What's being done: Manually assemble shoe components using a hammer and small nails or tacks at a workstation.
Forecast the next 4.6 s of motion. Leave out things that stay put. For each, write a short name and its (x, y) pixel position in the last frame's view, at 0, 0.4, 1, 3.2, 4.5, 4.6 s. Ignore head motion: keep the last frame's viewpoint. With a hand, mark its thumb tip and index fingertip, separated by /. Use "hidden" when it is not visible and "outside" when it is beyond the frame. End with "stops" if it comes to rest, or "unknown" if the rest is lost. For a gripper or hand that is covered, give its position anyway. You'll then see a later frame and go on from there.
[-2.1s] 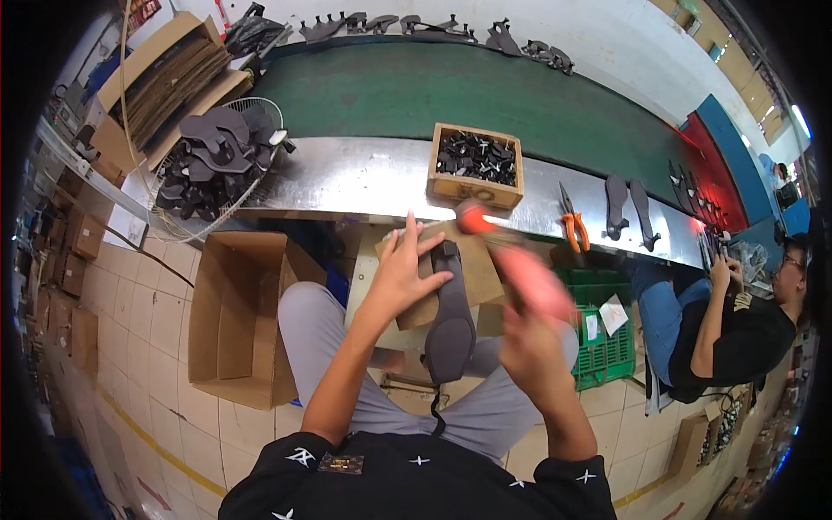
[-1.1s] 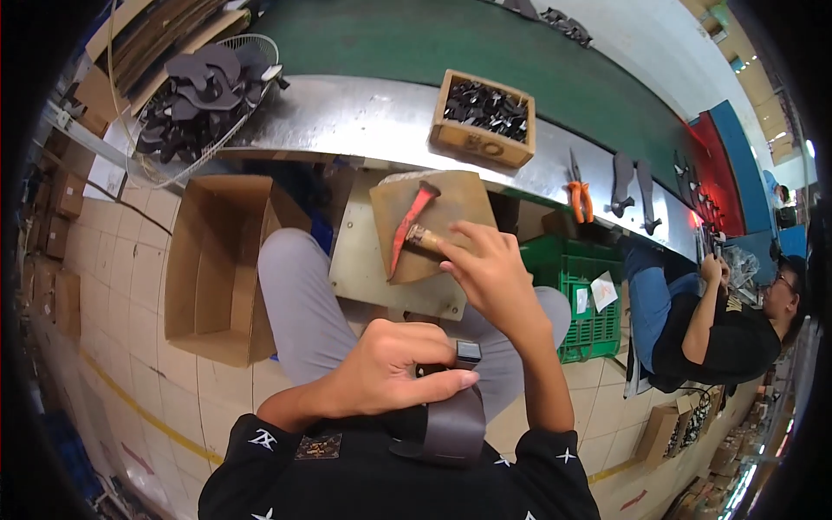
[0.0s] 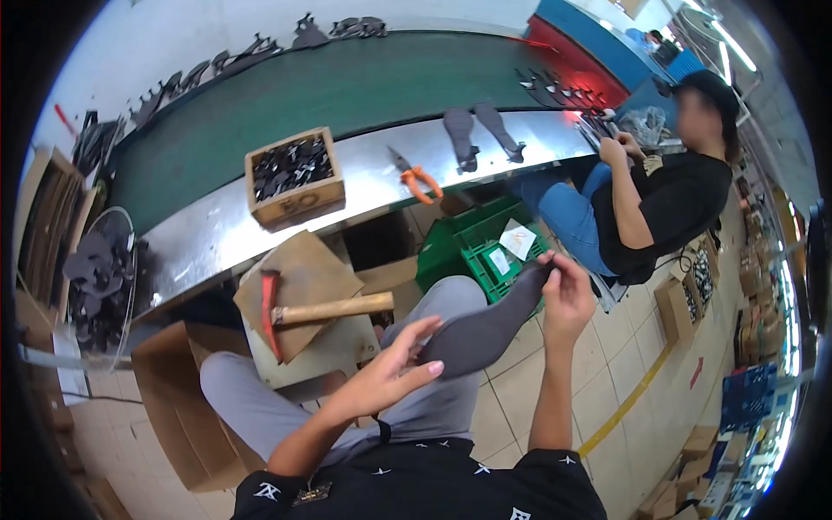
red-headed hammer with wooden handle: (306, 313) (306, 313) (306, 313) (443, 301) (339, 265) (343, 249)
dark gray heeled shoe sole: (487, 328) (518, 258) stops
dark gray heeled shoe sole: hidden hidden (341, 208) (295, 327) (295, 327) (291, 313)
small black heel tip with pin: hidden hidden hidden (316, 277) (311, 311) (311, 282)
left hand: (434, 367)/(435, 317) (411, 353)/(410, 332) (348, 273)/(295, 216) (305, 274)/(303, 258) (292, 316)/(290, 313) (284, 280)/(268, 257)
right hand: (548, 274)/(555, 257) (549, 203)/(567, 191) (373, 202)/(358, 195) (390, 312)/(374, 292) (315, 310)/(319, 306) (315, 284)/(319, 281)

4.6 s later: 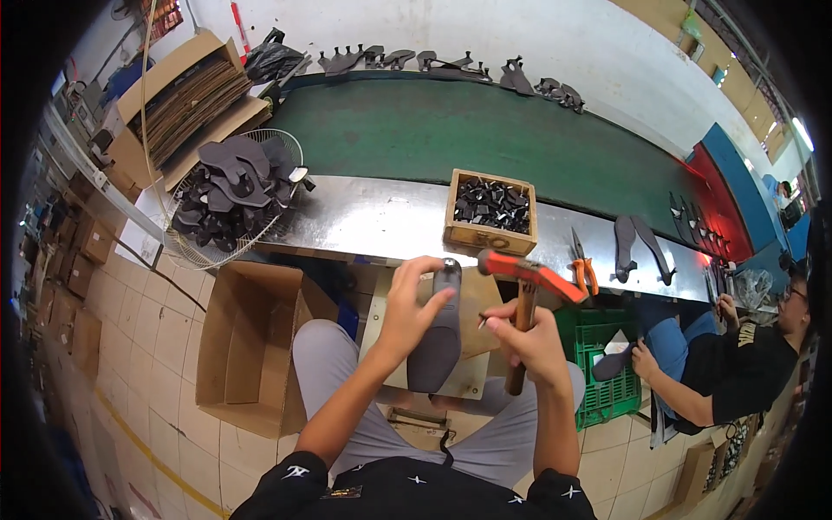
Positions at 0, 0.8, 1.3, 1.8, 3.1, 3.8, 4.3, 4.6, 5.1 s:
red-headed hammer with wooden handle: (525, 305) (470, 299) (507, 300) (493, 314) (449, 329) (456, 336) stops
dark gray heeled shoe sole: (437, 331) (457, 365) (458, 364) (459, 367) (450, 470) outside outside outside outside
small black heel tip with pin: (484, 318) (470, 303) (462, 295) hidden (465, 417) (505, 511) outside (502, 502) hidden
left hand: (454, 303)/(454, 277) (460, 307)/(462, 292) (463, 307)/(461, 292) (463, 309)/(463, 291) (466, 443)/(453, 442) outside outside outside (480, 493)/(486, 479)
right hand: (489, 323)/(488, 321) (474, 308)/(473, 292) (498, 328)/(502, 303) (493, 341)/(499, 313) (465, 359)/(459, 331) (497, 519)/(500, 491) outside/(506, 503) (504, 519)/(491, 479) (494, 480)/(462, 459)

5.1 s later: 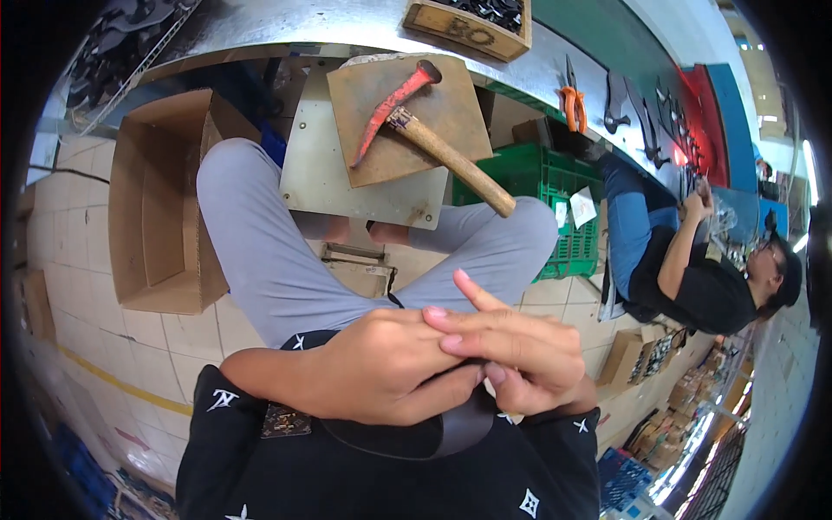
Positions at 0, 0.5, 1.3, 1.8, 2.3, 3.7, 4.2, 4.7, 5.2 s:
red-headed hammer with wooden handle: (424, 136) (424, 136) (424, 136) (424, 136) (424, 136) (430, 146) (650, 252) (650, 270) (638, 169)
dark gray heeled shoe sole: (435, 426) (405, 379) (409, 396) (424, 275) (659, 132) stops
left hand: (471, 379)/(478, 358) (442, 346)/(437, 339) (434, 351)/(424, 342) (394, 332)/(412, 293) unknown
right hand: (493, 361)/(447, 328) (454, 329)/(417, 286) (444, 336)/(425, 305) (526, 224)/(532, 193) (609, 202)/(609, 186) (465, 194)/(483, 129) (594, 236)/(580, 232) (618, 244)/(605, 236) (571, 139)/(559, 110)

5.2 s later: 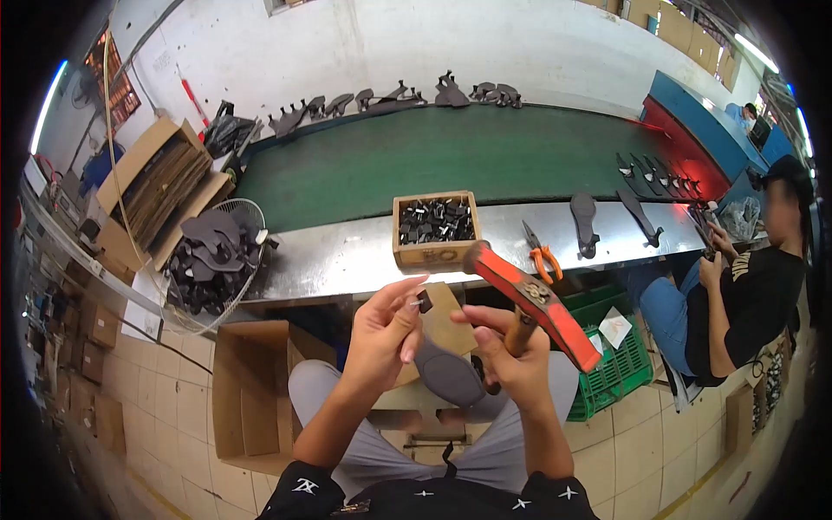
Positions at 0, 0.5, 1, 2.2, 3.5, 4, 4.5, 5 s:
red-headed hammer with wooden handle: (523, 325) (492, 349) (478, 325) (426, 300) (498, 311) (432, 308) (426, 342) (426, 342)
dark gray heeled shoe sole: (442, 367) (442, 367) (442, 367) (432, 367) (434, 362) (434, 430) (426, 482) (441, 505)
small black heel tip with pin: (422, 302) (432, 350) (436, 331) (409, 312) (415, 311) (434, 361) (444, 434) (465, 459)
left hand: (413, 298)/(425, 279) (428, 362)/(420, 342) (424, 341)/(416, 323) (416, 321)/(409, 307) (424, 337)/(375, 287) (429, 373)/(425, 365) (439, 460)/(441, 455) (460, 482)/(485, 475)
right hand: (479, 329)/(471, 312) (440, 364)/(443, 342) (444, 340)/(445, 326) (434, 326)/(435, 297) (461, 342)/(465, 317) (451, 325)/(442, 293) (458, 423)/(417, 425) (483, 470)/(439, 462)

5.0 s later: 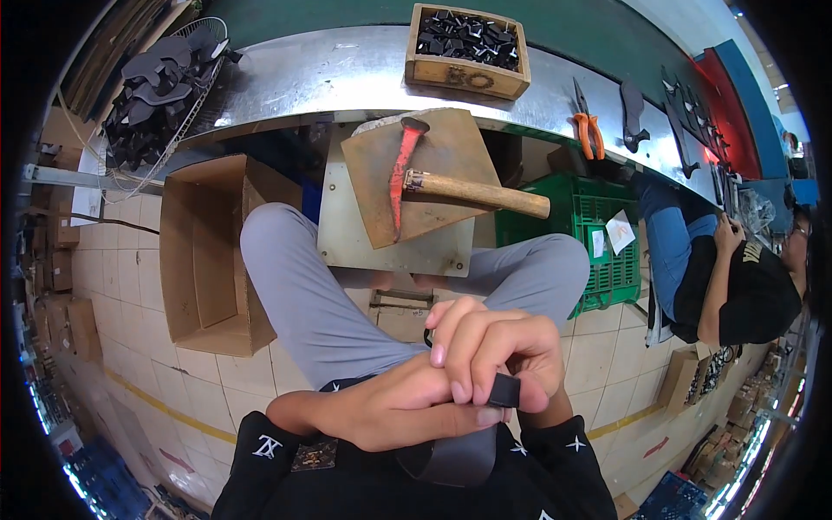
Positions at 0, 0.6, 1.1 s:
dark gray heeled shoe sole: (458, 448) (462, 427) (455, 400)
small black heel tip with pin: (504, 390) (495, 359) (469, 339)
left hand: (494, 424)/(515, 406) (488, 389)/(511, 372) (465, 350)/(484, 348)
right hand: (548, 427)/(470, 396) (508, 401)/(470, 369) (469, 342)/(447, 324)

